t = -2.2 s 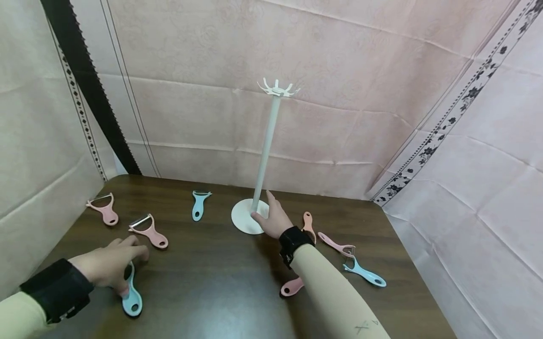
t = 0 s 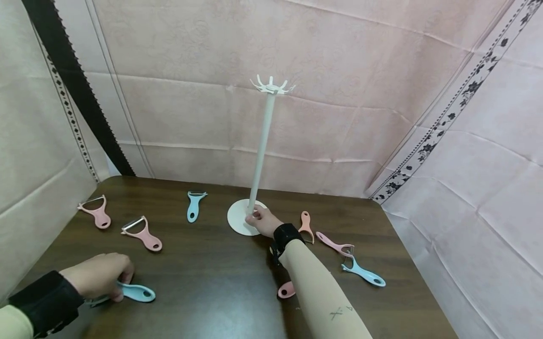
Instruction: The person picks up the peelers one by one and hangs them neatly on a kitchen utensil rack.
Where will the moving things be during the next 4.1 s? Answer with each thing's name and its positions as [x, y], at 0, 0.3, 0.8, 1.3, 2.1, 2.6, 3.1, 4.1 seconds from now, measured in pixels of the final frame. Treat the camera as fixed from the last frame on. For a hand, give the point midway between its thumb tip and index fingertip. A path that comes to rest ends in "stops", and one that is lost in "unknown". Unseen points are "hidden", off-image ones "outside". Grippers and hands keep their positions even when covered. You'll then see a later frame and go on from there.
blue peeler: [129, 292] [153, 269] [189, 192] [225, 131] [261, 97] [259, 96] [260, 98] [164, 266]
left hand: [119, 291] [145, 272] [186, 198] [221, 133] [258, 105] [258, 102] [256, 105] [220, 189]

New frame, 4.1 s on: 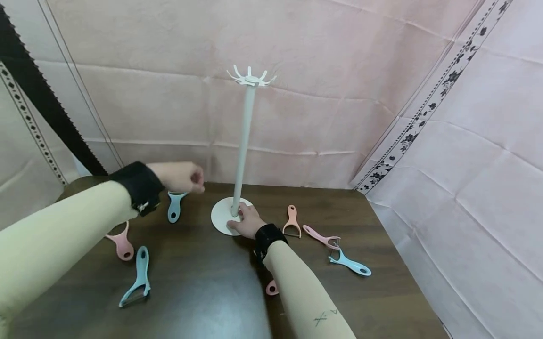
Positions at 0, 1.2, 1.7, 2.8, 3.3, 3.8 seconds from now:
blue peeler: [141, 276] [144, 276] [157, 280] [185, 218] [220, 146] [238, 90]
left hand: [200, 188] [135, 280] [140, 283] [171, 223] [216, 151] [237, 99]

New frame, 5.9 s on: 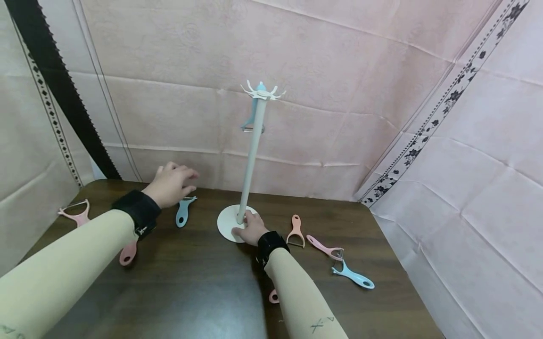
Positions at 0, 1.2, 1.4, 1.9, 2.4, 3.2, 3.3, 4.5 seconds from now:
blue peeler: [183, 211] [184, 214] [185, 216] [184, 222] [184, 221] [185, 208] [190, 199] [229, 105]
left hand: [195, 183] [182, 208] [183, 209] [177, 214] [172, 212] [171, 209] [179, 203] [229, 119]

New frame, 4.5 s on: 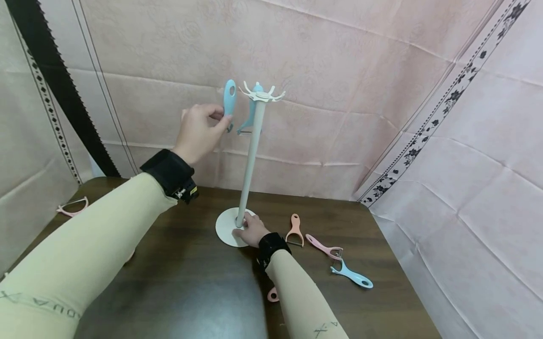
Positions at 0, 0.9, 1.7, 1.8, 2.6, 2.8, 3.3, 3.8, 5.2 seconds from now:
blue peeler: [229, 104] [236, 93] [241, 107] [242, 108] [244, 112] stops
left hand: [228, 117] [234, 107] [238, 118] [237, 120] [184, 199] [163, 222] [136, 226] [135, 236] [125, 240]

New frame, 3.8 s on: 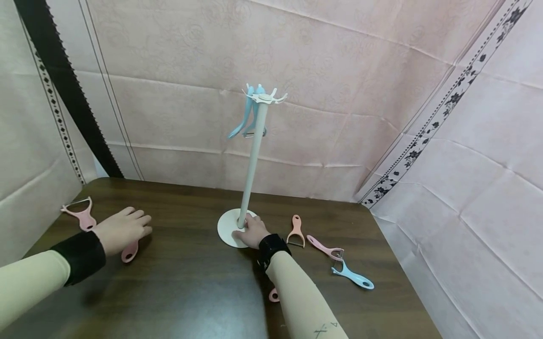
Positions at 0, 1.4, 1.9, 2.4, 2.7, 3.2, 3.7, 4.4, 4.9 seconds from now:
pink peeler: [130, 250] [136, 245] [134, 252] [156, 219] [181, 187] [212, 149] [235, 117] stops
left hand: [138, 236] [128, 239] [129, 252] [154, 220] [178, 189] [209, 153] [231, 123] [233, 115] [233, 120]

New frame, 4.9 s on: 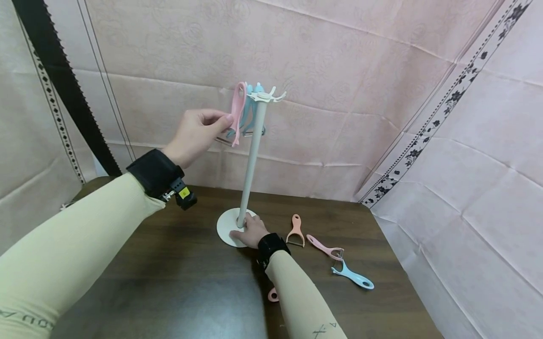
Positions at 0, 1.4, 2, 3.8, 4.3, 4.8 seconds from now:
pink peeler: [79, 215] [79, 215] [86, 224] hidden hidden [149, 202]
left hand: [231, 118] [120, 187] [94, 216] unknown

